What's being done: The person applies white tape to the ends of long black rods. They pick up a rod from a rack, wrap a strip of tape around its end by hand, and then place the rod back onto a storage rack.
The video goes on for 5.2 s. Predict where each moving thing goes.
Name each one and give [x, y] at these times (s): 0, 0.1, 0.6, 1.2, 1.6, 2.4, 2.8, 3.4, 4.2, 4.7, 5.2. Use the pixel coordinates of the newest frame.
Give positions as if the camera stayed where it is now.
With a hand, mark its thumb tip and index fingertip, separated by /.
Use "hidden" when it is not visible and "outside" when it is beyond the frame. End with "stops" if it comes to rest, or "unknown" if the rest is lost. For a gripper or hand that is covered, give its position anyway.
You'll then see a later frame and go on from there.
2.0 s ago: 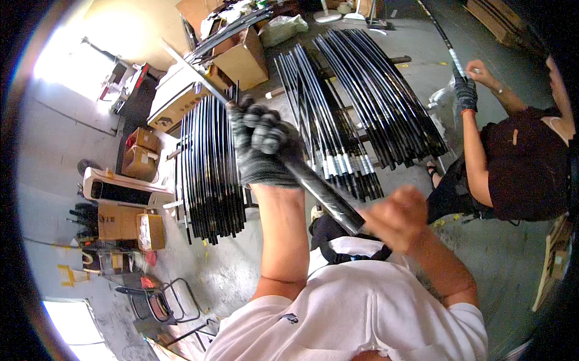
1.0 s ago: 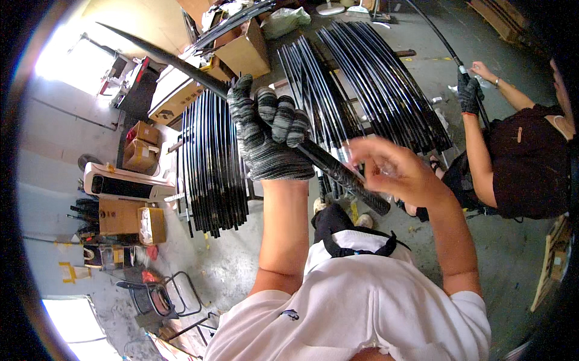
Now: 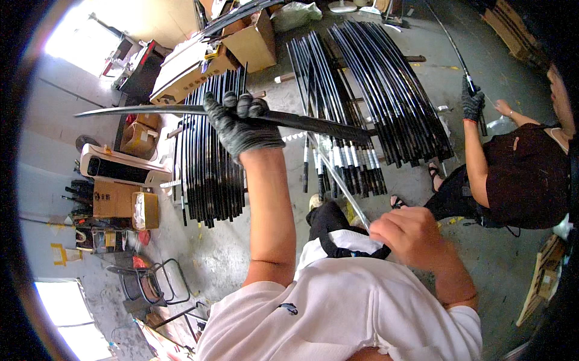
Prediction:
long black rod: [204, 110] [201, 112] [197, 134] [205, 127] [210, 144] [200, 139] hidden hidden hidden hidden hidden
long black rod: [306, 113] [306, 113] [306, 113] [306, 113] [306, 113] [306, 113] [306, 113] [295, 109] [299, 115] [295, 120] [283, 114]
white tape strip: [307, 153] [307, 153] [307, 153] [307, 153] [307, 153] [307, 153] [307, 153] [296, 158] [306, 160] [302, 158] [290, 152]
clear plastic film strip: [339, 180] [354, 180] hidden hidden hidden hidden hidden hidden hidden hidden hidden
left hand: [201, 102]/[221, 108] [203, 104]/[218, 113] [218, 149]/[222, 149] [221, 183]/[217, 184] [215, 184]/[210, 183] [206, 173]/[202, 171] [314, 187]/[310, 185] [305, 182]/[301, 182] [320, 177]/[314, 176] [309, 172]/[308, 172] [293, 170]/[295, 167]
right hand: [384, 228]/[387, 224] [390, 217]/[392, 213] [431, 278]/[443, 264] [428, 240]/[427, 238] [420, 252]/[417, 249] [362, 247]/[362, 245] [365, 247]/[366, 243] [395, 253]/[395, 249] [409, 266]/[411, 260] [402, 264]/[403, 259] [389, 257]/[391, 251]

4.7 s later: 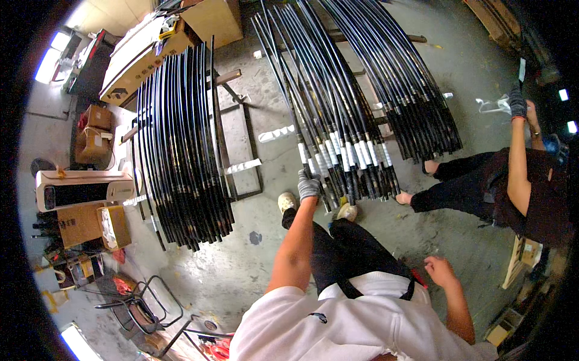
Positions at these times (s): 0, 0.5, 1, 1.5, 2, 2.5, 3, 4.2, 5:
long black rod: [289, 104] [276, 96] [297, 84] [395, 10] [422, 23] [434, 45] [416, 37] [339, 33] [247, 58]
white tape strip: [303, 153] [289, 147] [342, 158] [468, 112] [466, 129] [495, 174] [498, 181] [476, 289] [511, 243]
left hand: [310, 168]/[309, 167] [290, 166]/[293, 163] [352, 176]/[339, 160] [459, 202]/[450, 174] [457, 215]/[441, 174] [448, 229]/[446, 197] [441, 220]/[435, 199] [427, 205]/[401, 165] [335, 137]/[318, 125]
right hand: [428, 267]/[428, 262] [415, 262]/[415, 255] [414, 206]/[408, 202] [475, 187]/[474, 174] [481, 222]/[495, 167] [496, 208]/[507, 209] [486, 259]/[501, 252] [478, 291]/[497, 283] unknown

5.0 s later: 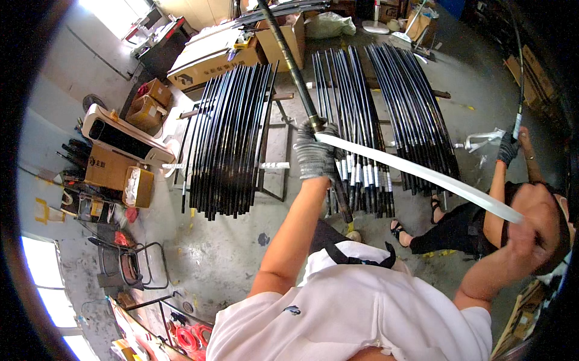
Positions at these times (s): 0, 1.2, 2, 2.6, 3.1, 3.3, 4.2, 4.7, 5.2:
long black rod: [299, 81] [265, 87] [297, 74] [260, 103] [254, 105] [271, 95] [279, 88] [255, 106] [225, 112]
white tape strip: [421, 171] [445, 275] hidden hidden hidden hidden hidden hidden hidden
clear plastic film strip: hidden hidden [382, 215] [389, 200] [394, 192] [386, 205] [405, 183] [396, 162] [380, 172]
left hand: [331, 126]/[323, 118] [292, 108]/[297, 107] [293, 76]/[309, 90] [247, 96]/[276, 112] [242, 100]/[277, 114] [257, 94]/[288, 100] [260, 102]/[278, 101] [255, 106]/[270, 102] [228, 109]/[245, 108]
right hand: [512, 220]/[514, 225] [525, 264]/[524, 263] [411, 236]/[407, 215] [391, 237]/[408, 224] [396, 227]/[400, 214] [406, 217]/[406, 207] [427, 191]/[427, 185] [444, 179]/[444, 176] [460, 205]/[460, 203]

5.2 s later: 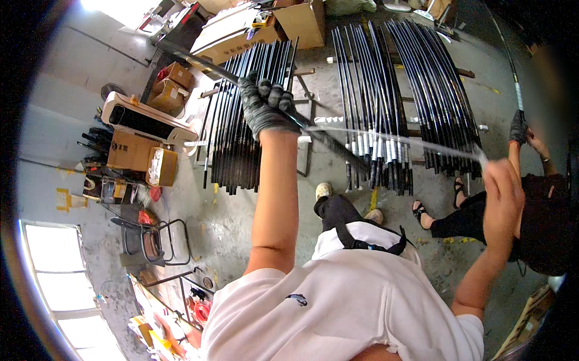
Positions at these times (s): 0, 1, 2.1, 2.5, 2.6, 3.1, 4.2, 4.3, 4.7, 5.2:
long black rod: [235, 79] [262, 43] [278, 100] [280, 100] [277, 104] hidden hidden hidden hidden hidden
long black rod: hidden hidden [347, 103] [347, 103] [347, 103] [347, 103] [354, 76] [364, 64] [399, 55] [425, 63]
white tape strip: hidden hidden [351, 154] [351, 154] [351, 154] [351, 154] [356, 120] [365, 114] [398, 122] [415, 132]
clear plastic film strip: [398, 139] [345, 202] hidden hidden hidden hidden hidden hidden hidden hidden
left hand: [238, 77]/[256, 74] [264, 48]/[281, 47] [276, 145]/[272, 146] [273, 142]/[272, 144] [272, 145]/[271, 146] [283, 140]/[280, 139] [364, 144]/[363, 137] [373, 147]/[370, 136] [405, 173]/[401, 154] [413, 173]/[417, 159]
right hand: [484, 181]/[484, 180] [350, 151]/[351, 151] [433, 258]/[433, 260] [423, 282]/[421, 280] [418, 283]/[417, 281] [418, 264]/[417, 263] [408, 181]/[406, 177] [407, 163]/[404, 159] [415, 163]/[418, 144] [425, 173]/[432, 171]

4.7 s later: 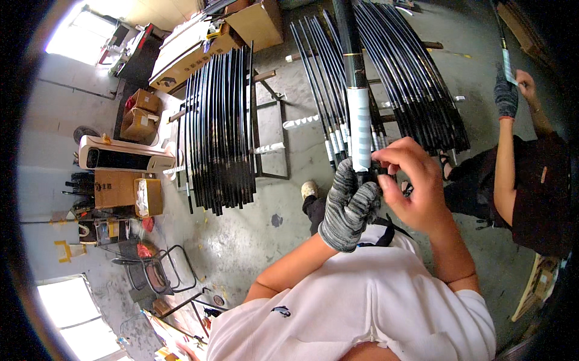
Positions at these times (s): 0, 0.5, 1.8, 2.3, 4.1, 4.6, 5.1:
long black rod: [352, 50] [382, 54] [310, 49] [241, 63] [258, 65] [243, 55] [229, 50]
white tape strip: [360, 129] [379, 142] [326, 142] [347, 173] [453, 204] [471, 236] [476, 239]
left hand: [374, 186]/[368, 165] [380, 193]/[383, 175] [350, 143]/[338, 126] [291, 121]/[300, 115] [283, 122]/[295, 115] [300, 133]/[290, 121] [311, 125]/[297, 110]
right hand: [382, 178]/[382, 159] [394, 188]/[400, 187] [345, 197]/[366, 196] [421, 234]/[453, 231] unknown

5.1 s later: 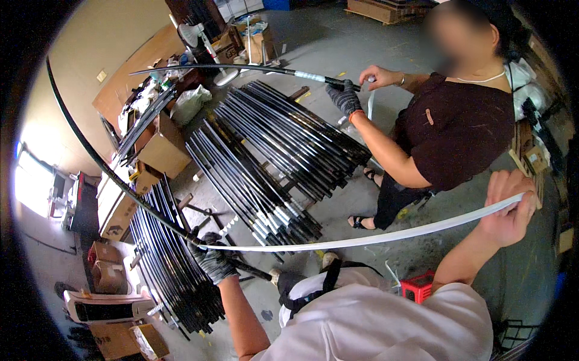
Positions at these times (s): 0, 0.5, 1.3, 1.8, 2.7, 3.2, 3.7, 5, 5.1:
long black rod: [140, 200] [160, 213] [145, 211] [145, 214] [151, 202] [138, 198] [179, 208] [154, 247] [154, 250]
white tape strip: [371, 240] [376, 231] [381, 223] hidden hidden hidden hidden hidden hidden
left hand: [212, 236]/[197, 230] [198, 231]/[193, 228] [182, 240]/[196, 236] [179, 239]/[195, 238] [181, 227]/[200, 230] [194, 225]/[198, 203] [213, 211]/[212, 190] [172, 237]/[161, 228] [174, 242]/[163, 232]

